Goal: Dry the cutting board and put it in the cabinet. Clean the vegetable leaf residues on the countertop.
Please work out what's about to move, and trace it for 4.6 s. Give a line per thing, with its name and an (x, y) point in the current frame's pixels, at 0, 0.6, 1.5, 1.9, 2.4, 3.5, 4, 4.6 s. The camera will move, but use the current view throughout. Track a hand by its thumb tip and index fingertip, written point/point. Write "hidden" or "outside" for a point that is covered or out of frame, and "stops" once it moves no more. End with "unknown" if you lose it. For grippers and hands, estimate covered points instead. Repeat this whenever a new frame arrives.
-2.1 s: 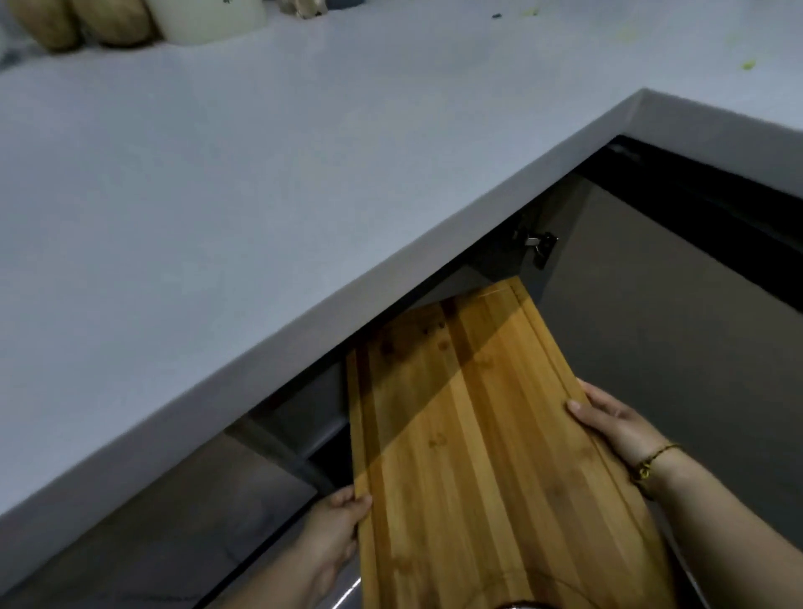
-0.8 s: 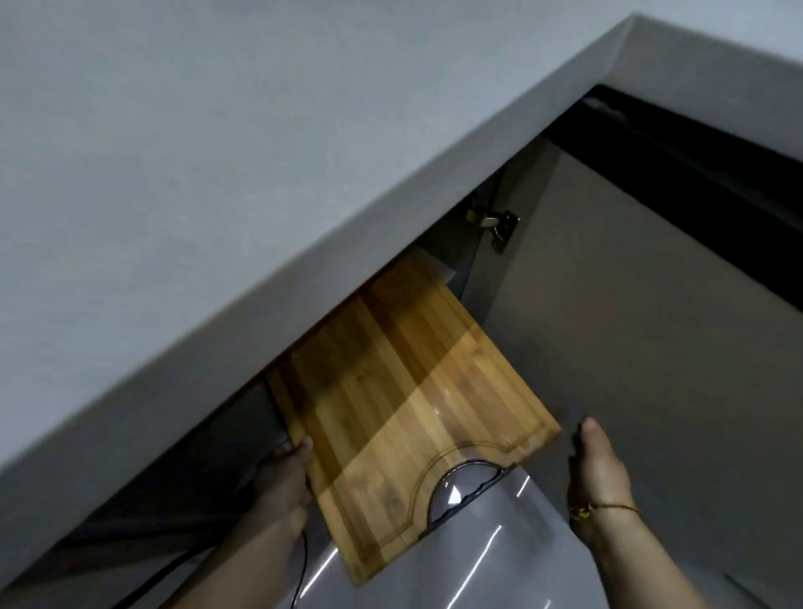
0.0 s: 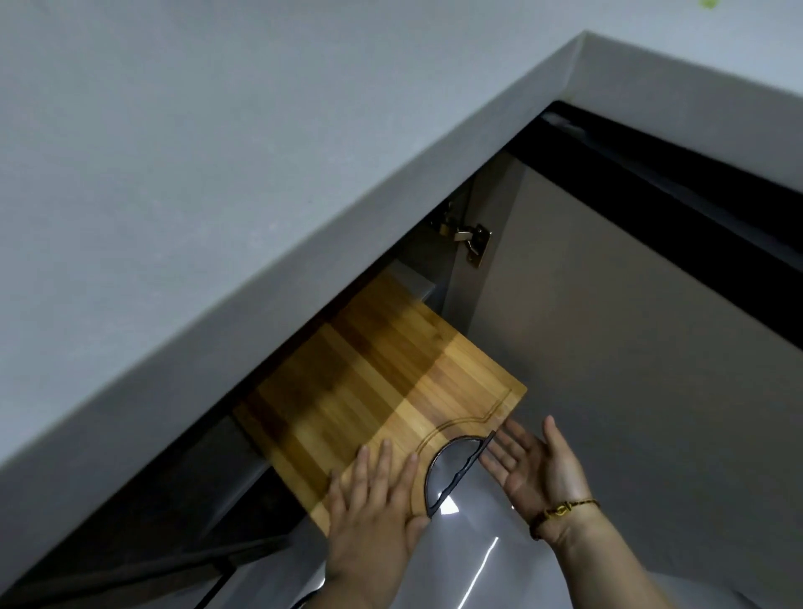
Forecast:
bamboo cutting board: (370, 396) (357, 336) hidden hidden hidden hidden hidden hidden
gray cabinet door: (640, 370) (640, 370) (653, 423) (628, 420) (521, 475) (368, 435) (423, 330) (423, 330)
left hand: (436, 509)/(405, 431) (328, 503)/(322, 425) (388, 547)/(323, 353) (224, 496)/outside unknown
right hand: (538, 411)/(495, 416) (417, 329)/(390, 332) outside outside unknown

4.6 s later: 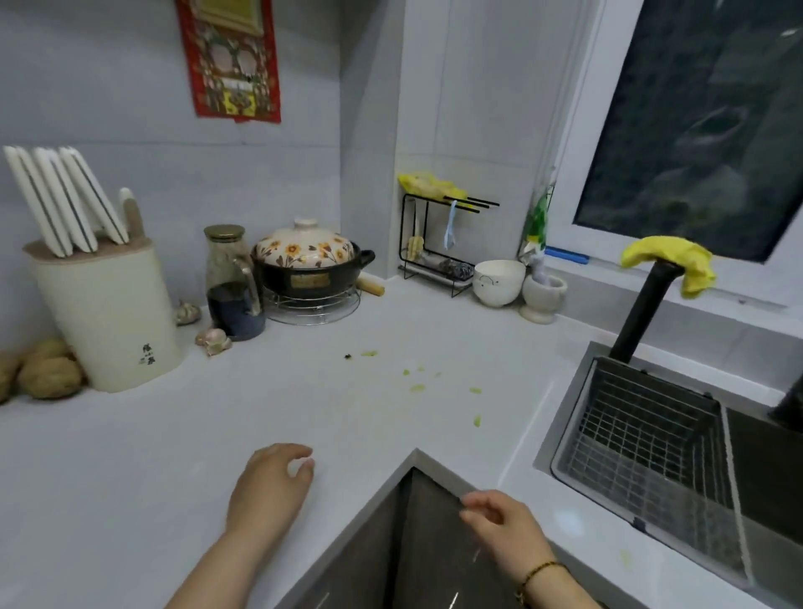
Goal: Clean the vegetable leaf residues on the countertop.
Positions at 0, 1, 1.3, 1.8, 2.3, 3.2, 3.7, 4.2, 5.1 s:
bunch of green vegetable scraps: (369, 354) (369, 354) (370, 349) (320, 348) (347, 350) (363, 359) (352, 362) (359, 370) (362, 374)
left hand: (306, 451)/(310, 441) (349, 346)/(351, 349) (330, 341)/(336, 336) (317, 341)/(329, 331) (337, 343)/(356, 336) (352, 347)/(371, 339) (343, 347)/(361, 339) (350, 352)/(368, 345) (355, 354)/(372, 350)
right hand: (459, 510)/(457, 507) (391, 357)/(387, 351) (369, 345)/(364, 337) (370, 345)/(363, 346) (356, 336)/(361, 326) (381, 347)/(371, 343) (397, 359)/(398, 363) (412, 362)/(407, 370) (416, 363)/(415, 363)

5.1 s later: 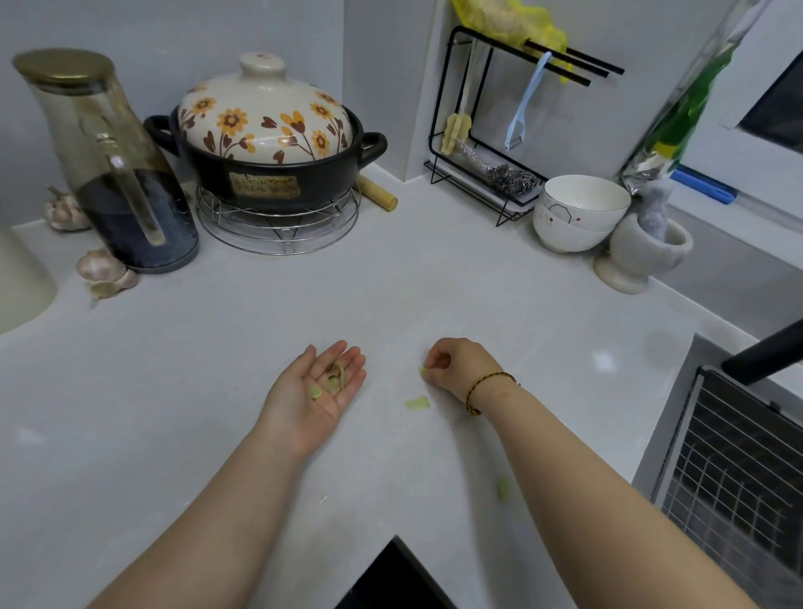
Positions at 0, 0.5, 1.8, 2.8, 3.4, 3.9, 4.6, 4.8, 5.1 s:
bunch of green vegetable scraps: (330, 379) (336, 377) (386, 393) (402, 399) (417, 406) (433, 416) (521, 459) (598, 526) outside
left hand: (321, 345)/(351, 346) (326, 342)/(357, 346) (383, 349)/(418, 353) (403, 355)/(437, 363) (423, 363)/(457, 373) (439, 373)/(470, 379) (527, 415)/(568, 424) (593, 466)/(667, 501) (677, 571)/outside
right hand: (423, 365)/(423, 366) (414, 400)/(423, 407) (457, 372)/(451, 359) (506, 412)/(508, 419) (499, 479)/(501, 471) (490, 459)/(514, 477) (575, 455)/(574, 462) (732, 590)/(727, 589) outside

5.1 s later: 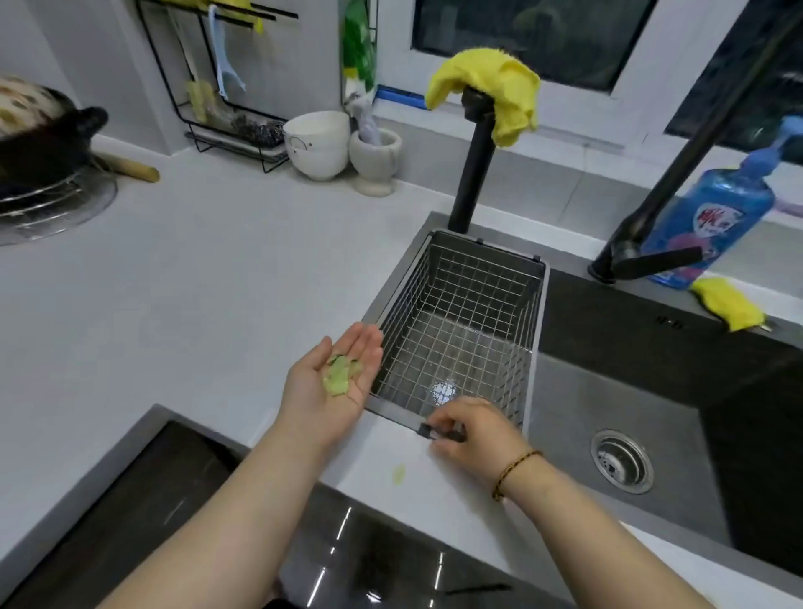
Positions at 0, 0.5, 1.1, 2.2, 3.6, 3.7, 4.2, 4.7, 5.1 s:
bunch of green vegetable scraps: (339, 373) (330, 425) (414, 410) (498, 425) (639, 491) (643, 494) (684, 519) (722, 510) (722, 489)
left hand: (336, 334)/(367, 332) (343, 399)/(354, 368) (420, 366)/(455, 375) (505, 382)/(553, 399) (640, 441)/(713, 475) (643, 445)/(717, 480) (690, 476)/(771, 512) (730, 474)/outside (728, 454)/outside
right hand: (425, 430)/(416, 418) (394, 472)/(393, 461) (533, 483)/(539, 488) (572, 512)/(563, 512) (706, 592)/(719, 588) (710, 592)/(721, 594) (701, 513)/(693, 509) outside outside

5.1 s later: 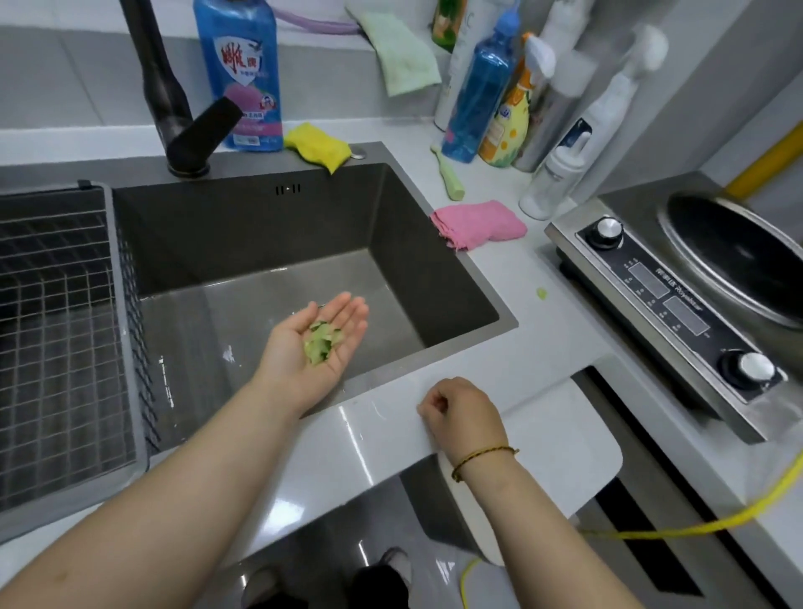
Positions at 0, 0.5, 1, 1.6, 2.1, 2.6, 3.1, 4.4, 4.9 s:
bunch of green vegetable scraps: (321, 342) (387, 339) (398, 333) (403, 327) (468, 333) (448, 312) (463, 325) (460, 359) (470, 383)
left hand: (324, 301)/(357, 301) (381, 300)/(420, 299) (390, 295)/(432, 295) (397, 292)/(435, 291) (462, 300)/(503, 301) (439, 286)/(478, 282) (454, 298)/(494, 296) (437, 321)/(484, 318) (459, 343)/(503, 349)
right hand: (428, 392)/(425, 405) (482, 395)/(493, 404) (482, 396)/(476, 384) (468, 379)/(484, 381) (508, 317)/(503, 311) (548, 287)/(544, 285) (555, 296)/(544, 298) (486, 366)/(485, 370) (534, 398)/(532, 406)

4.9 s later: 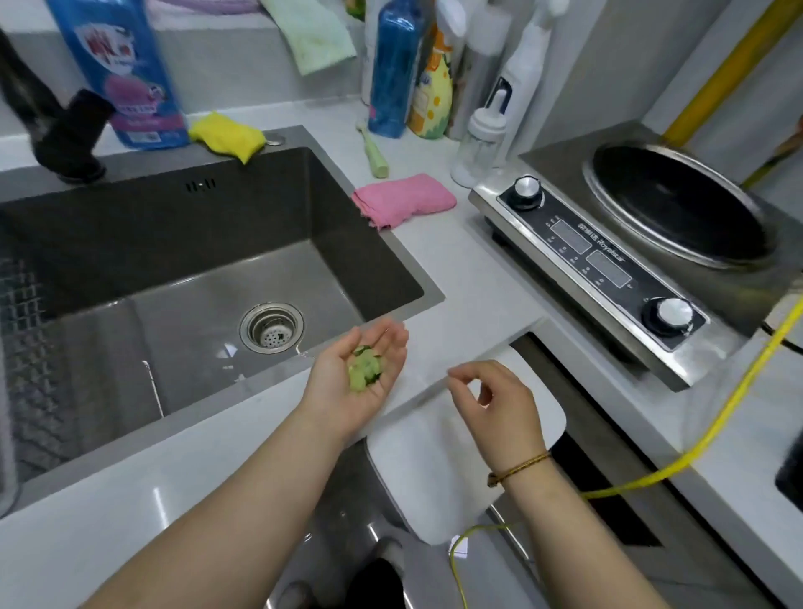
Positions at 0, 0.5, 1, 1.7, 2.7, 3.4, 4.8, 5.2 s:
bunch of green vegetable scraps: (364, 368) (390, 435) (420, 476) (450, 518) (529, 505) hidden hidden hidden
white trash bin lid: (452, 452) (452, 452) (481, 443) (466, 389) (483, 392) (470, 435) (461, 447) (461, 447)
pink cloth: (403, 200) (403, 200) (403, 200) (403, 200) (403, 200) (403, 200) (443, 253) (466, 284)
left hand: (366, 327)/(398, 328) (403, 396)/(421, 378) unknown
right hand: (446, 376)/(440, 384) (518, 462)/(530, 497) (525, 485)/(529, 509) (505, 376)/(510, 404) (520, 395)/(528, 424) (515, 495)/(526, 513) (450, 275)/(443, 266) (452, 287)/(457, 261)

